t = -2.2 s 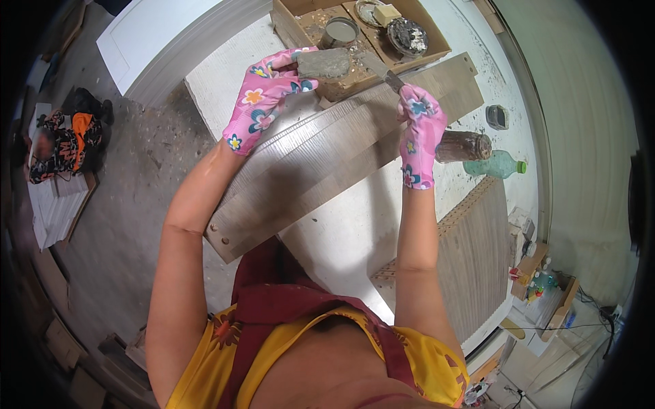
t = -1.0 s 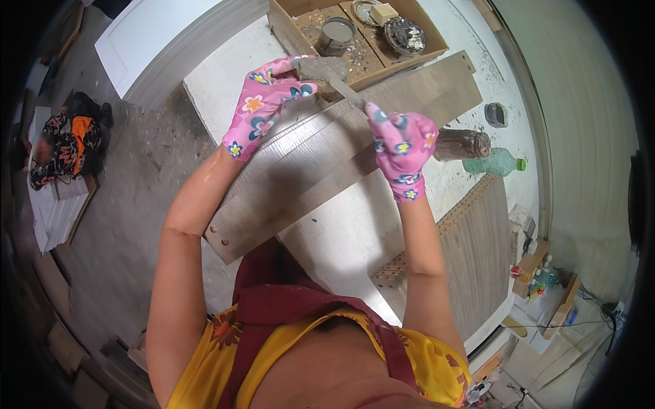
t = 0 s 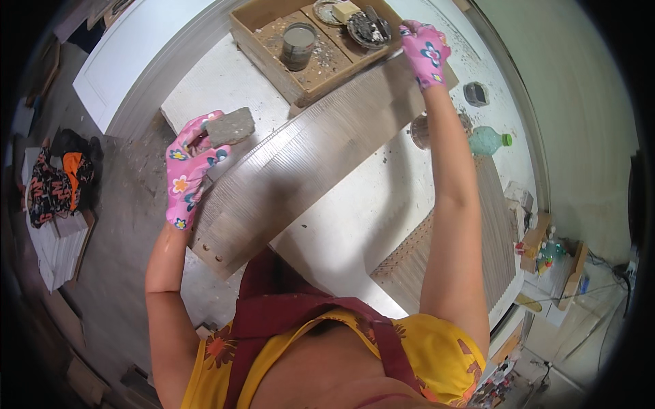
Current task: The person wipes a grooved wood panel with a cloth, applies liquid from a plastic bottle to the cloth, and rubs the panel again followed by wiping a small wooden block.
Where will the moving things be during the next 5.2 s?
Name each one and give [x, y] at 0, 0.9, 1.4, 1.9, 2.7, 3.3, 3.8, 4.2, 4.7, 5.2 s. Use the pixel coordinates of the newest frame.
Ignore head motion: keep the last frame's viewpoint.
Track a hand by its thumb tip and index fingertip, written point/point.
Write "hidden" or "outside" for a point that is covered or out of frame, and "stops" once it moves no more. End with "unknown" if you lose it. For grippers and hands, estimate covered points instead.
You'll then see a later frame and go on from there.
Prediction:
grey and yellow sanding block: [230, 127] [207, 155] [196, 175] [359, 260] [442, 309] [459, 297] [421, 304] [501, 261] [495, 239] [442, 257]
brown-stained plastic jar: [432, 131] [347, 29] [312, 39] [318, 30] [318, 30] hidden hidden hidden hidden hidden
left hand: [230, 149]/[219, 114] [209, 176]/[192, 142] [196, 197]/[181, 165] [337, 278]/[343, 268] [430, 335]/[431, 313] [378, 288]/[361, 267] [383, 273]/[360, 241] [381, 274]/[361, 245] stops
right hand: [408, 33]/[412, 26] [379, 17]/outside [323, 51]/[337, 22] [370, 305]/[383, 280] [436, 320]/[439, 305] [453, 305]/[466, 292] [424, 307]/[428, 298] [494, 258]/[503, 250] [492, 244]/[499, 238] [448, 257]/[452, 247]

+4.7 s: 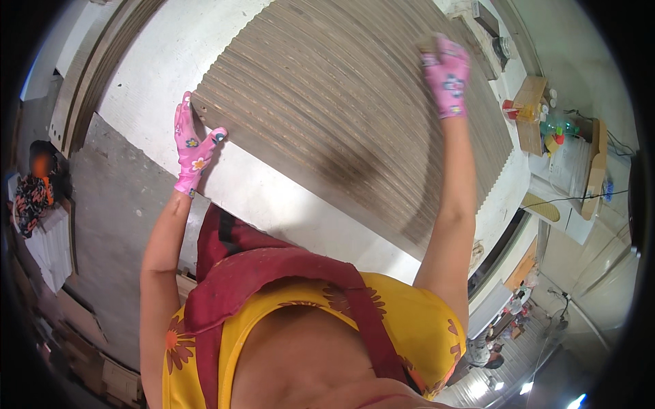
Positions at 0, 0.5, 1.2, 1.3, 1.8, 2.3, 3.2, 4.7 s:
grey and yellow sanding block: [428, 47] [311, 71] [409, 15] [416, 21] [385, 8] [317, 5] hidden outside
right hand: [427, 55]/[436, 45] [324, 69]/[322, 50] [397, 24]/[407, 11] [399, 22]/[413, 14] [365, 12]/outside [313, 18]/outside [249, 54]/[250, 30] outside

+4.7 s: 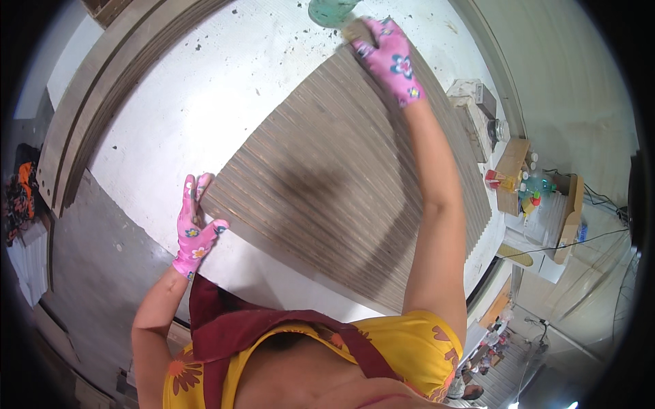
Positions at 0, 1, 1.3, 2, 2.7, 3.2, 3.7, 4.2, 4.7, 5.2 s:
grey and yellow sanding block: [356, 32] [404, 25] [443, 81] [418, 53] [479, 168] [489, 225] [358, 191] [423, 174] [457, 147] [425, 133]
left hand: [228, 225]/[191, 174] [226, 223]/[186, 174] [227, 219]/[187, 170] [215, 216]/[184, 172] [206, 205]/[180, 167] [195, 206]/[168, 168] [202, 206]/[174, 167] [202, 203]/[177, 167] [209, 206]/[183, 169] [219, 208]/[190, 167]
right hand: [360, 39]/[370, 20] [408, 27]/[414, 28] [439, 86]/[450, 83] [415, 62]/[424, 61] [476, 174]/[483, 174] [491, 226]/[494, 229] [370, 200]/[373, 183] [425, 188]/[429, 171] [449, 149]/[458, 141] [453, 127]/[461, 122]

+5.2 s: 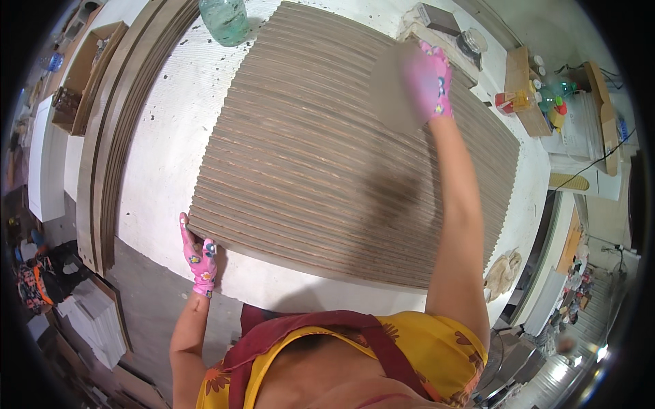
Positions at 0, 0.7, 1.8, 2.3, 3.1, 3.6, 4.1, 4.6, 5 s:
grey and yellow sanding block: [362, 83] [274, 104] [219, 210] [258, 201] [361, 74] [305, 184] [280, 250] [269, 235] [271, 175]
right hand: [397, 60]/[404, 50] [286, 104]/[287, 83] [232, 176]/[229, 168] [277, 194]/[258, 181] [366, 90]/[365, 71] [328, 190]/[325, 169] [304, 228]/[297, 218] [293, 220]/[282, 196] [272, 188]/[268, 155]

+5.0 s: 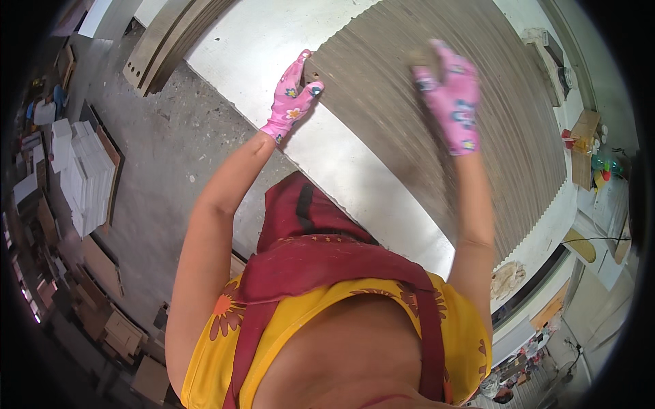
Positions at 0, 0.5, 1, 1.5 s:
grey and yellow sanding block: [424, 59] [317, 66] [476, 231] [485, 236]
left hand: [322, 83]/[305, 53] [314, 82]/[305, 53] [298, 69]/[290, 47] [292, 80]/[271, 53]
right hand: [418, 69]/[431, 44] [322, 87]/[333, 65] [468, 233]/[486, 230] [479, 238]/[493, 235]

